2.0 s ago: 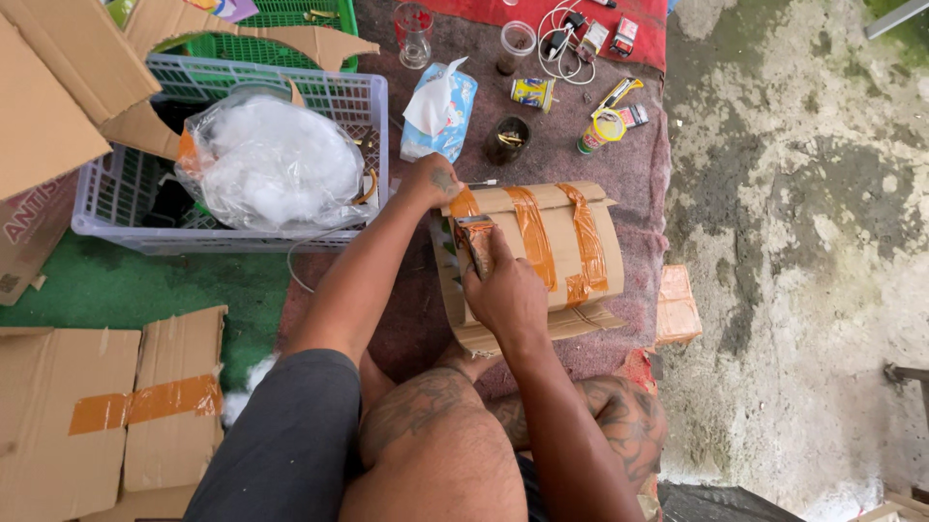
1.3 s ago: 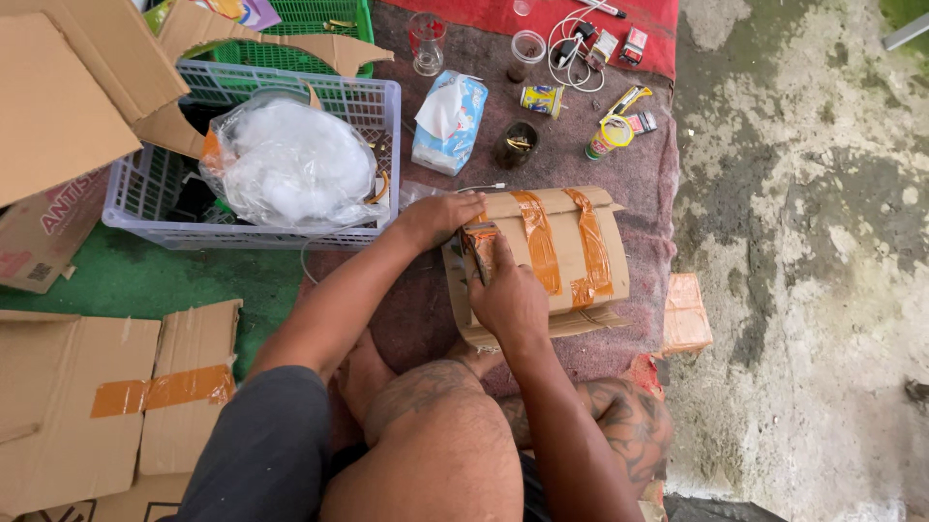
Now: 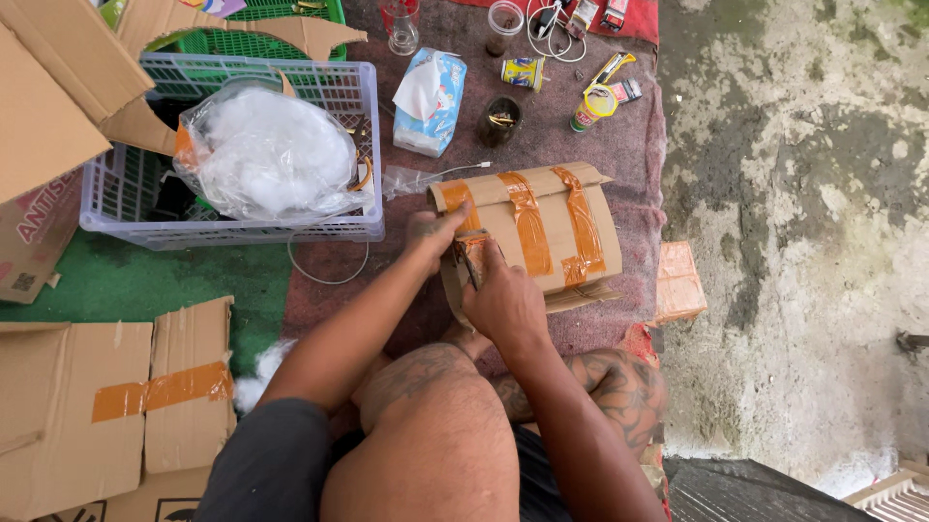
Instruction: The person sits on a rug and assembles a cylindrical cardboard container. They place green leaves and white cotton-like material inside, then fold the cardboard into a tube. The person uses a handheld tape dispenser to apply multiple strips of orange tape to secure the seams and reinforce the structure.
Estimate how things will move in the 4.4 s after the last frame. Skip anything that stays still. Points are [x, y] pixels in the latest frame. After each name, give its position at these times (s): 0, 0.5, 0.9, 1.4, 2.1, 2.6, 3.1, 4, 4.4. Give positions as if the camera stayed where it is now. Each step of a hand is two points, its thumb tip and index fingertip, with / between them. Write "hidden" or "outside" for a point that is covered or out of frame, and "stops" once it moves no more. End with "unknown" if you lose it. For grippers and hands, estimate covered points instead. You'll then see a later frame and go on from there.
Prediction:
taped cardboard tube: [528, 241] [527, 236] [524, 240] [528, 240] [516, 239] [504, 223] [488, 222] [472, 242] [478, 236]
orange handheld tape dispenser: [472, 258] [470, 254] [484, 298] [505, 303] [626, 242] [543, 280] [518, 316] [588, 294] [591, 292]
left hand: [475, 204]/[465, 215] [477, 197]/[463, 206] [477, 197]/[466, 207] [473, 191]/[456, 210] [462, 204]/[451, 215] [477, 138]/[468, 136] [484, 130]/[479, 125] [477, 148]/[479, 138] [454, 161]/[443, 138]
right hand: [470, 286]/[495, 238] [471, 282]/[494, 236] [493, 321]/[506, 284] [488, 266]/[494, 271] [628, 254]/[646, 228] [546, 293]/[571, 266] [527, 327]/[540, 289] [590, 308]/[614, 282] [596, 306]/[614, 281]

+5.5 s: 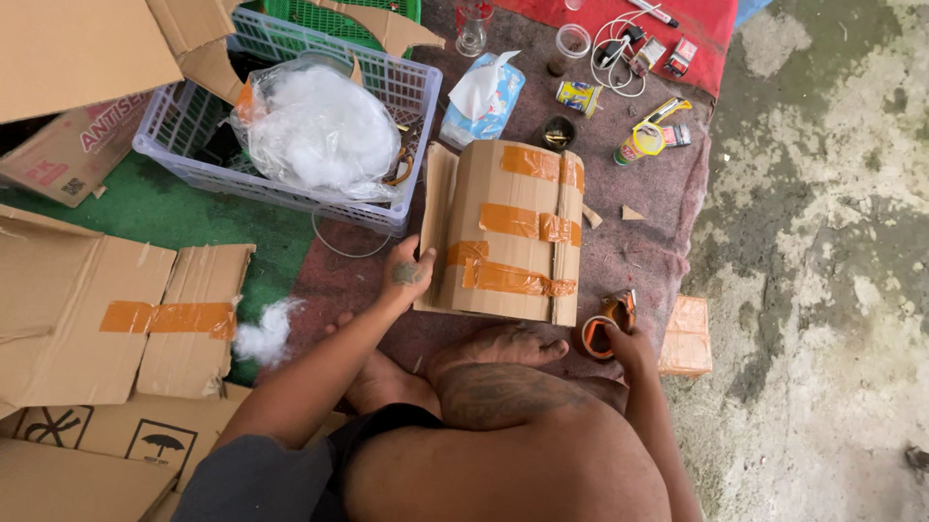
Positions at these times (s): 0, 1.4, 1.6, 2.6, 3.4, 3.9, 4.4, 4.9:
taped cardboard tube: [505, 232] [524, 230] [524, 235] [514, 240] [539, 236] [522, 228] stops
left hand: [433, 249]/[430, 244] [448, 232]/[444, 213] [445, 242]/[441, 222] [475, 251]/[453, 245] [504, 253]/[491, 259] [464, 265]/[454, 276] [457, 274]/[446, 282] [457, 274]/[444, 285]
right hand: [605, 323]/[615, 325] [461, 262]/[465, 242] [452, 262]/[458, 240] [547, 256]/[571, 252] [479, 295]/[531, 242] [470, 271]/[511, 228] [487, 280]/[513, 228] [492, 276]/[517, 221]

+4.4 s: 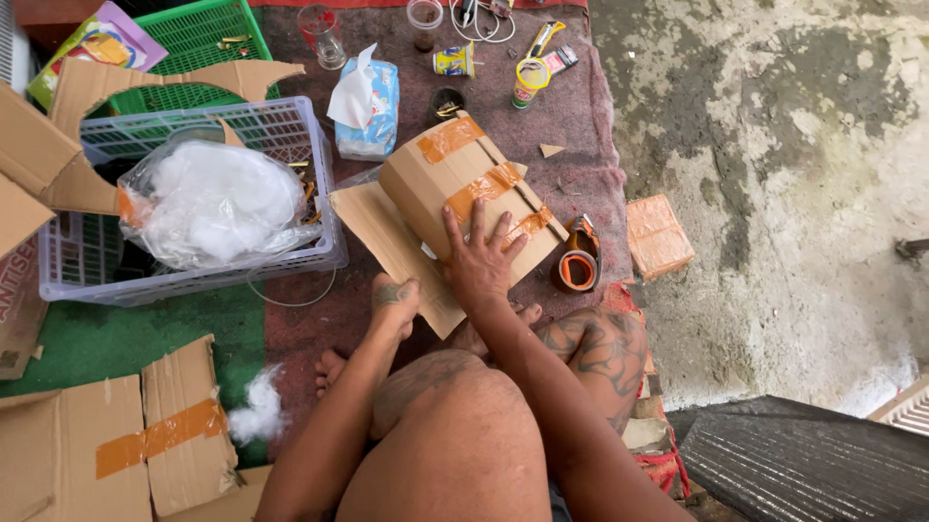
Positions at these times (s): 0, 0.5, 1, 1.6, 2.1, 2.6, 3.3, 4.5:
taped cardboard tube: [454, 206] [453, 206] [454, 200] [458, 201] [456, 196] [459, 191] [460, 195] [467, 191]
left hand: [418, 275]/[412, 286] [418, 276]/[411, 290] [423, 271]/[415, 284] [428, 261]/[427, 259] [439, 249]/[427, 254] [464, 256]/[390, 223] [472, 243]/[400, 217] [478, 245]/[408, 219]
right hand: [446, 269]/[447, 211] [448, 263]/[447, 203] [447, 261]/[442, 210] [443, 258]/[429, 221] [469, 243]/[431, 220] [453, 240]/[426, 189] [509, 184]/[545, 166] [443, 202]/[450, 168]

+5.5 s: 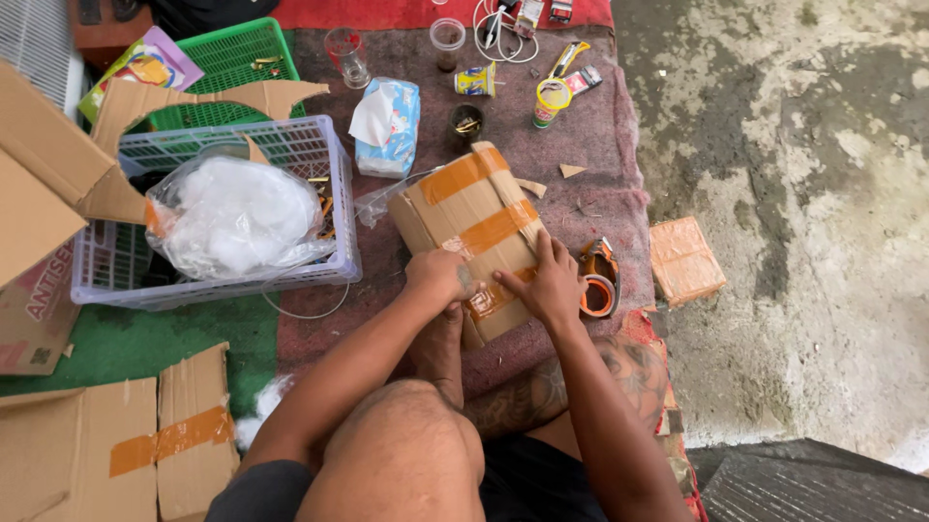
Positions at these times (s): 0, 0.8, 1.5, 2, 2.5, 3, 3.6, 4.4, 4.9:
taped cardboard tube: [472, 235] [489, 247] [492, 226] [495, 226] [496, 228] [484, 218] [478, 214] [483, 213] [487, 222]
left hand: [485, 286]/[457, 275] [452, 202]/[430, 180] [449, 280]/[441, 259] [451, 284]/[445, 264] [449, 284]/[444, 267] [450, 275]/[437, 253] [462, 262]/[504, 242] [485, 263]/[509, 245] [418, 270]/[444, 228]
right hand: [496, 278]/[544, 231] [513, 290]/[569, 246] [482, 294]/[527, 265] [481, 294]/[528, 266] [497, 304]/[531, 262] [485, 280]/[499, 252] [593, 253]/[635, 238] [525, 253]/[535, 230] [526, 250]/[538, 239]

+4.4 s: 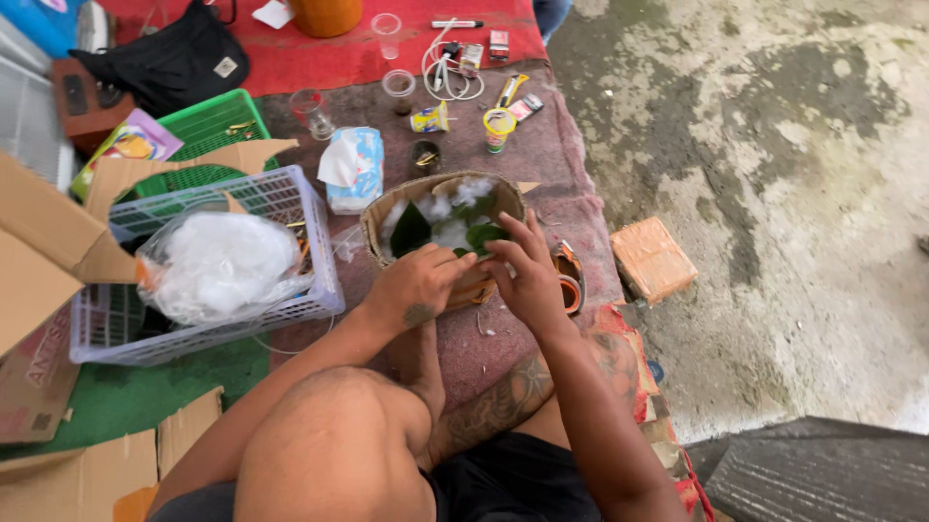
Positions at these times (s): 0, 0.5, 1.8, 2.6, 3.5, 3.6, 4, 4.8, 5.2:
left hand: [452, 276]/[471, 257] [392, 292]/[410, 250] [397, 274]/[408, 267] [391, 274]/[408, 270] [396, 275]/[410, 264] [399, 273]/[414, 259] [408, 278]/[365, 228] [461, 287]/[379, 251] [463, 283]/[378, 252]
right hand: [488, 263]/[493, 240] [490, 261]/[499, 249] [480, 285]/[508, 237] [475, 297]/[494, 262] [483, 295]/[519, 273] [458, 288]/[468, 262] [439, 278]/[450, 270] [437, 273]/[443, 262] [431, 271]/[436, 257]

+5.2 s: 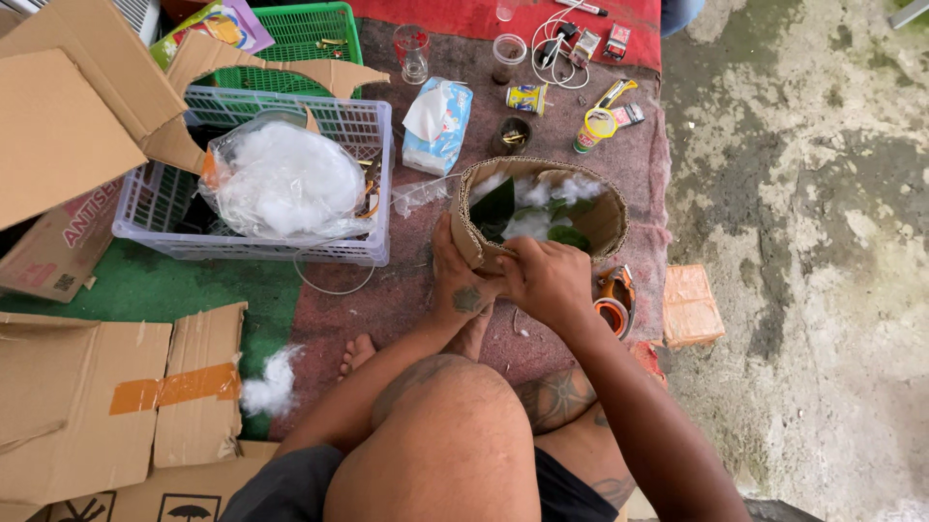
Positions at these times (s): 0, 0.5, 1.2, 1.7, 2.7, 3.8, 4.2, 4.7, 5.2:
taped cardboard tube: [540, 222] [547, 217] [540, 221] [523, 245] [519, 246] [520, 246] [520, 246] [520, 250] [525, 244]
left hand: [515, 276]/[443, 218] [507, 261]/[449, 216] [472, 199]/[444, 155] [482, 196]/[478, 164] [473, 196]/[465, 200] [481, 195]/[484, 187] [480, 197]/[481, 197] [487, 202]/[495, 181] [499, 197]/[497, 187]
right hand: [499, 257]/[509, 244] [474, 247]/[490, 241] [624, 196]/[633, 199] [590, 201]/[589, 213] [584, 191]/[584, 203] [504, 200]/[504, 190] [507, 202]/[501, 191] [500, 212]/[507, 193] [461, 303]/[467, 267]

